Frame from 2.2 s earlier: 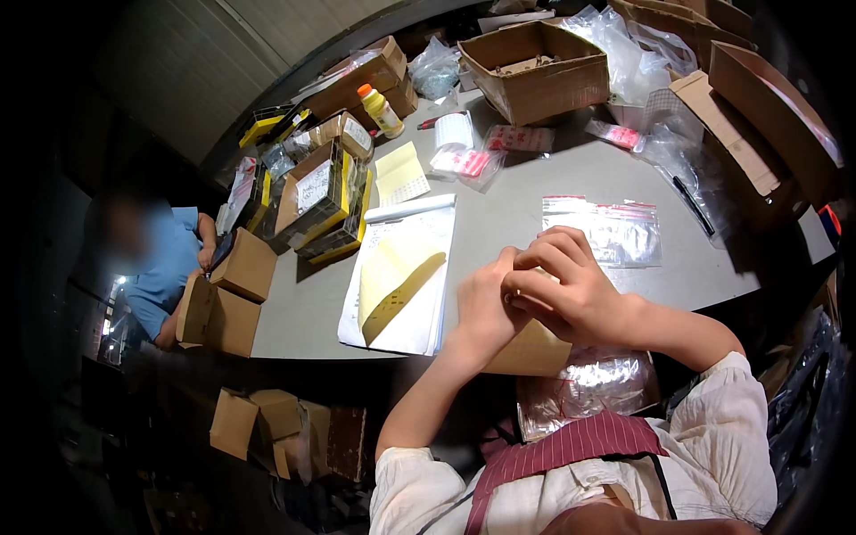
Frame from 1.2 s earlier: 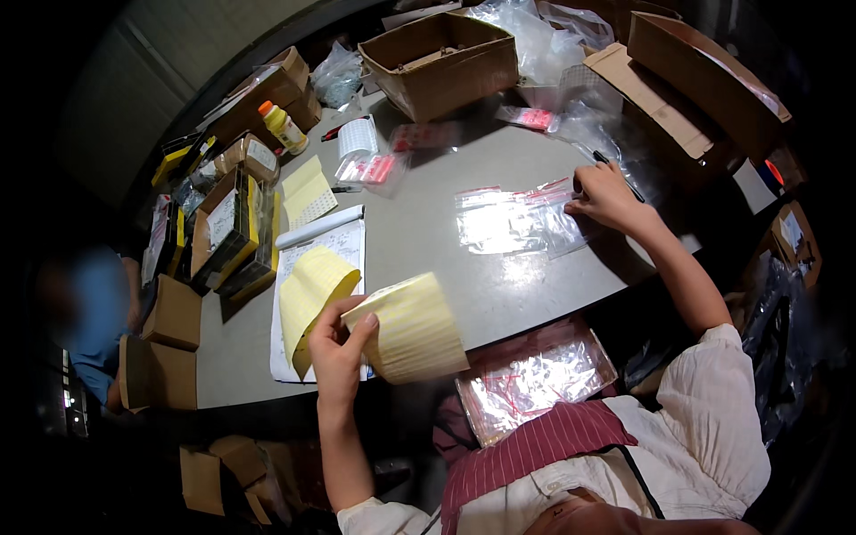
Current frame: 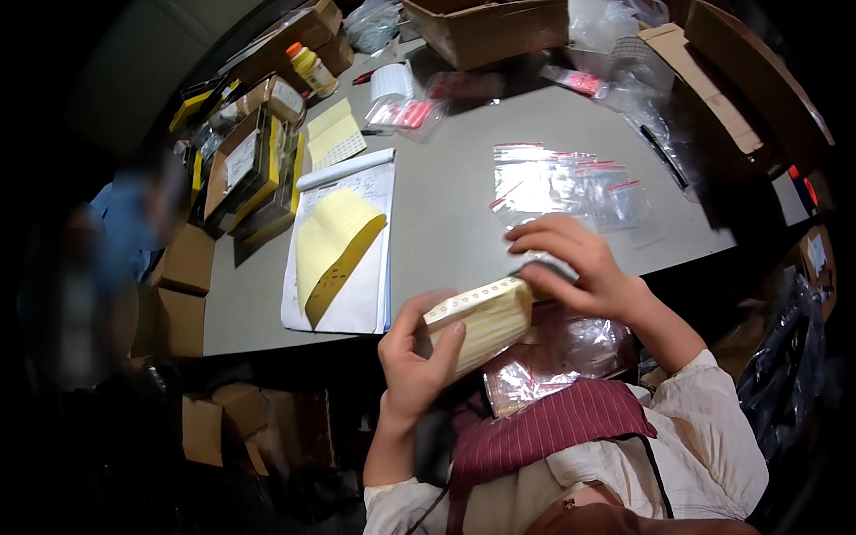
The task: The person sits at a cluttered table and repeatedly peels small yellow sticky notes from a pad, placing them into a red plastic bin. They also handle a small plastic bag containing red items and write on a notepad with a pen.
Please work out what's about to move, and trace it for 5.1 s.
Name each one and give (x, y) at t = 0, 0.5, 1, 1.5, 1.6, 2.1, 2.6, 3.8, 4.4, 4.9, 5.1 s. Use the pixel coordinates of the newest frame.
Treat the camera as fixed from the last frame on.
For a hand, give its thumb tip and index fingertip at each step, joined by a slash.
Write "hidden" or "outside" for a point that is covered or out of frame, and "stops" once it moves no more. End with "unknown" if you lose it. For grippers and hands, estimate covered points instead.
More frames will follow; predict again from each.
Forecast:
yellow sticker sheet: (481, 325) (495, 332) (509, 323) (416, 336) (418, 338) (401, 334) (413, 372) (492, 345) (506, 342) (542, 319) (546, 318)
yellow sticker sheet: (334, 247) (334, 247) (334, 247) (334, 247) (334, 247) (320, 258) (387, 322) (498, 313) (528, 316) (571, 286) (577, 276)
small clear zip bag with red seal: (527, 198) (527, 198) (522, 206) (532, 275) (532, 275) (532, 275) (532, 275) (532, 275) hidden hidden hidden
left hand: (459, 327)/(448, 297) (480, 319)/(485, 294) (488, 318)/(484, 287) (386, 341)/(370, 307) (387, 344)/(370, 307) (377, 357)/(370, 331) (372, 377)/(367, 347) (475, 344)/(476, 320) (473, 345)/(477, 323) (527, 316)/(540, 295) (533, 302)/(539, 286)
right hand: (532, 277)/(522, 251) (512, 306)/(507, 294) (548, 223)/(549, 212) (575, 306)/(576, 301) (549, 264)/(548, 261) (380, 229)/(361, 211) (489, 307)/(469, 308) (521, 325)/(511, 304) (582, 320)/(570, 306) (569, 308)/(569, 291) (574, 297)/(580, 283)

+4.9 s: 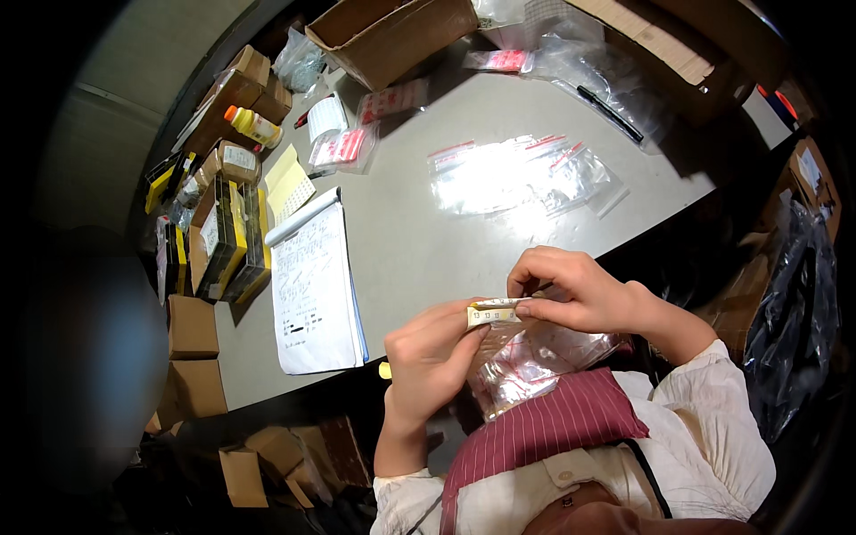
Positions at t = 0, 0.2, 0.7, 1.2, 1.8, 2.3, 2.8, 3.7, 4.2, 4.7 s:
yellow sticker sheet: (495, 329) (502, 326) (495, 321) (510, 306) (512, 309) (512, 310) (508, 307) (514, 308) (506, 301) (464, 285)
yellow sticker sheet: (495, 302) (501, 289) (512, 246) (526, 243) (522, 250) (496, 237) (495, 225) (532, 246) (524, 238) (465, 221)
small clear zip bag with red seal: (594, 181) (594, 181) (594, 181) (581, 172) (598, 166) (615, 160) (615, 160) (616, 158) (620, 172) (550, 306)
left hand: (478, 329)/(485, 307) (484, 312)/(488, 295) (495, 266)/(498, 265) (496, 249)/(504, 241) (505, 261)/(511, 251) (502, 261)/(507, 249) (501, 265)/(507, 251) (494, 263)/(504, 251) (479, 256)/(484, 244) (405, 255)/(408, 236)
right hand: (524, 310)/(521, 292) (529, 297)/(532, 281) (556, 279)/(539, 260) (595, 180)/(594, 167) (572, 166)/(565, 149) (540, 252)/(539, 234) (533, 264)/(534, 247) (636, 150)/(638, 143) (657, 215)/(639, 181) (586, 317)/(578, 296)

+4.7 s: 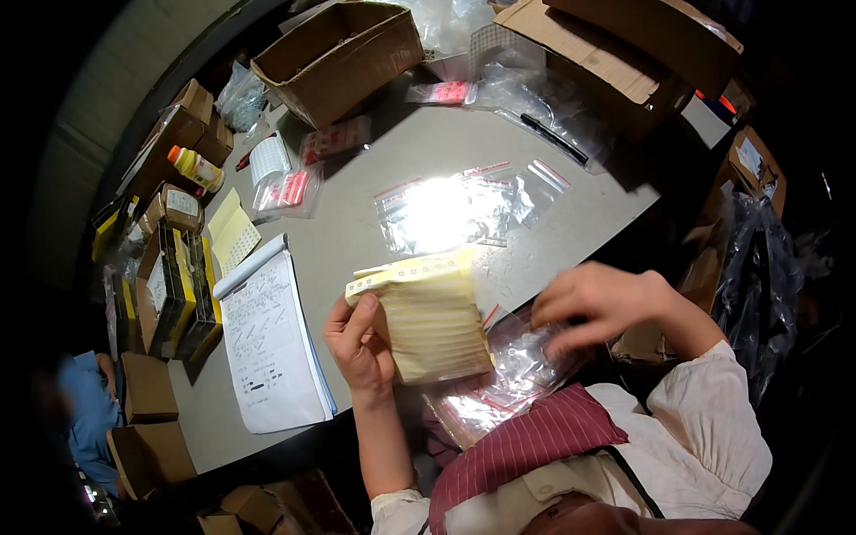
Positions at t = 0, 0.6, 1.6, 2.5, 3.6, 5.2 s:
yellow sticker sheet: (428, 325) (433, 337) (481, 343) (485, 342) (501, 339) (490, 374)
yellow sticker sheet: (428, 262) (441, 286) (460, 306) (465, 303) (481, 306) (481, 320)
small clear zip bag with red seal: (548, 183) (557, 199) (530, 243) (530, 243) (527, 244) hidden
left hand: (365, 300)/(366, 280) (380, 324)/(381, 306) (451, 333)/(451, 317) (459, 329)/(458, 314) (463, 335)/(466, 320) (469, 361)/(471, 344)
right hand: (554, 340)/(543, 321) (565, 242)/(574, 224) (504, 318)/(496, 295) (511, 313)/(505, 301) (544, 266)/(542, 256) (499, 317)/(491, 299)

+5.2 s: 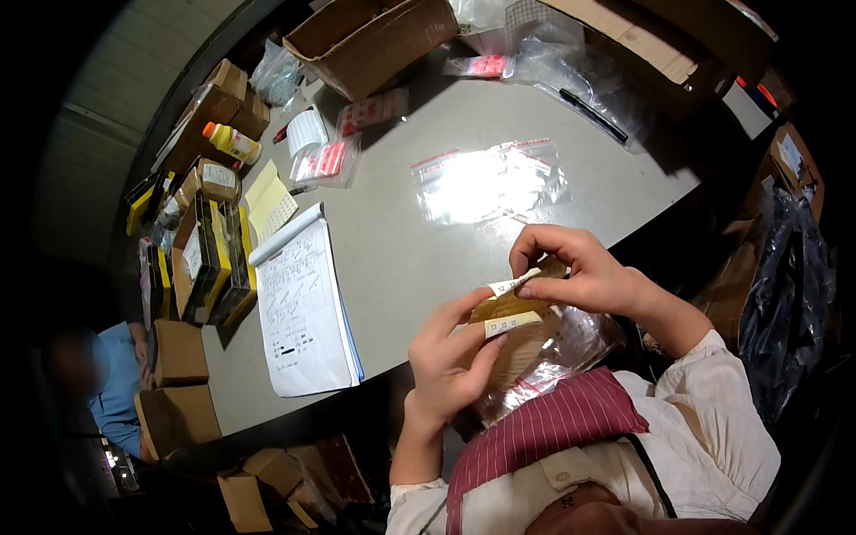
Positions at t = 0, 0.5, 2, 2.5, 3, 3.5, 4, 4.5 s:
yellow sticker sheet: (516, 350) (509, 333) (495, 335) stops
yellow sticker sheet: (511, 294) (506, 276) (487, 271) (478, 267) (478, 267) (503, 259) (507, 263) (515, 277)
left hand: (496, 336)/(499, 318) (490, 308)/(493, 291) (477, 304)/(475, 285) (473, 298)/(475, 282) (472, 297)/(472, 281) (470, 294)/(472, 279) (476, 300)/(475, 282) (479, 294)/(479, 279)
right hand: (529, 293)/(521, 273) (533, 279)/(525, 266) (505, 276)/(497, 254) (508, 270)/(500, 251) (504, 269)/(503, 254) (536, 180)/(539, 172) (498, 230)/(490, 215) (477, 271)/(480, 255)

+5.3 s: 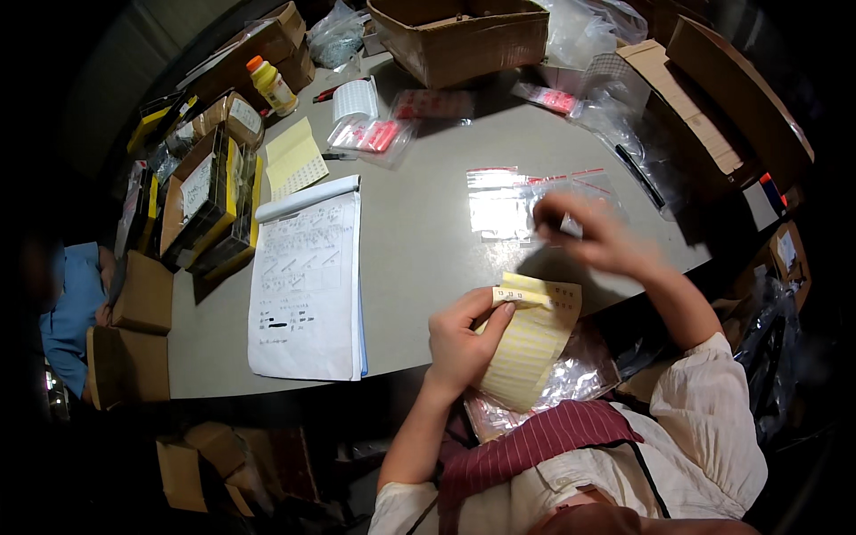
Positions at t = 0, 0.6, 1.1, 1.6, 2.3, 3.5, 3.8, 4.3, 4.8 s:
yellow sticker sheet: (527, 350) (528, 344) (522, 336) (517, 333) (517, 341) (515, 357) (505, 354) (492, 344) (490, 333)
yellow sticker sheet: (546, 289) (542, 281) (530, 268) (509, 271) (514, 287) (506, 304) (496, 302) (473, 286) (495, 273)
left hand: (507, 308)/(507, 299) (504, 304)/(504, 295) (494, 302)/(494, 286) (492, 303)/(492, 288) (483, 311)/(488, 288) (476, 335)/(479, 314) (475, 329)/(475, 312) (457, 307)/(459, 292) (453, 300)/(455, 286)
right hand: (552, 243)/(542, 230) (552, 205)/(553, 189) (550, 190)/(557, 173) (555, 279)/(542, 260) (548, 289)/(535, 272) (542, 312)/(526, 289) (535, 312)/(524, 286) (528, 303)/(521, 291) (531, 202)/(532, 192)

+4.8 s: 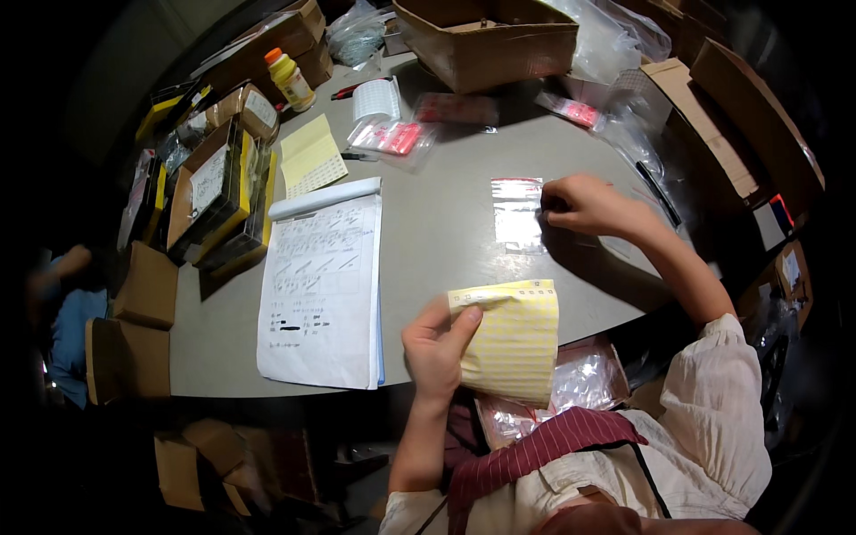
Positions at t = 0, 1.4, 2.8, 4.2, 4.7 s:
yellow sticker sheet: (511, 345) (509, 342) (508, 350) (564, 348) (581, 324)
yellow sticker sheet: (519, 285) (497, 284) (483, 286) (562, 290) (599, 271)
left hand: (476, 311)/(478, 296) (468, 316)/(469, 301) (470, 312)/(471, 298) (538, 312)/(541, 297) (564, 279)/(562, 263)
right hand: (553, 215)/(554, 204) (553, 285)/(534, 265) (529, 301)/(515, 280) (598, 303)/(585, 297) (646, 230)/(654, 225)

